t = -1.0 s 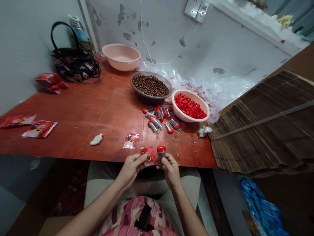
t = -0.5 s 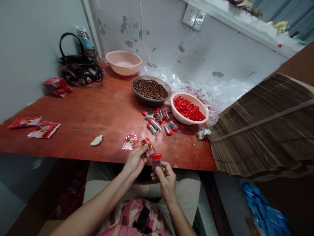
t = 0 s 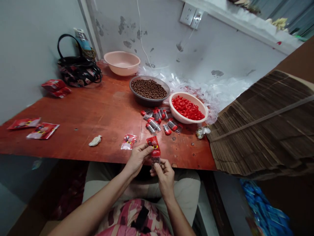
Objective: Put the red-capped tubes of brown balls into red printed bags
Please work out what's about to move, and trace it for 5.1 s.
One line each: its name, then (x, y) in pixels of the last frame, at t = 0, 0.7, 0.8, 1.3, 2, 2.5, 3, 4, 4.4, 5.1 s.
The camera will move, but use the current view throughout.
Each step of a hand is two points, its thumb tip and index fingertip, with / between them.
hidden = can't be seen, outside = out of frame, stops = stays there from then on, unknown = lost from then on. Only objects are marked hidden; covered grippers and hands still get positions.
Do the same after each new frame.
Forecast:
red-capped tube of brown balls: (156, 159) (157, 156) (155, 157) (155, 156) (150, 165) (154, 156) (155, 157) (155, 157) (161, 153) (158, 157)
red printed bag: (153, 146) (156, 144) (156, 143) (153, 144) (156, 151) (157, 142) (158, 142) (152, 133) (146, 152) hidden
left hand: (153, 148)/(154, 146) (156, 151)/(157, 155) (157, 151)/(156, 156) (154, 152)/(155, 154) (154, 159)/(154, 158) (153, 149)/(155, 153) (151, 145)/(154, 147) (150, 132)/(151, 134) (144, 149)/(149, 147) (152, 160)/(156, 156)
right hand: (157, 164)/(156, 162) (158, 160)/(157, 158) (158, 159)/(156, 160) (156, 161)/(156, 159) (166, 145)/(165, 147) (156, 161)/(155, 159) (158, 161)/(158, 159) (157, 162)/(157, 160) (163, 158)/(162, 157) (162, 154)/(157, 150)

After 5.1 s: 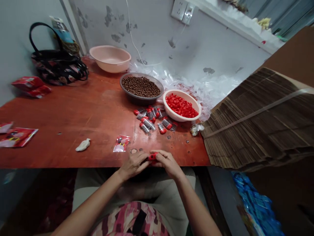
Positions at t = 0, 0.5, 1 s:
red-capped tube of brown balls: (153, 159) (150, 157) (152, 150)
left hand: (147, 161)/(151, 157) (146, 158)/(152, 154) (143, 156)/(148, 151)
right hand: (157, 155)/(152, 151) (150, 157)/(149, 151) (152, 145)/(151, 147)

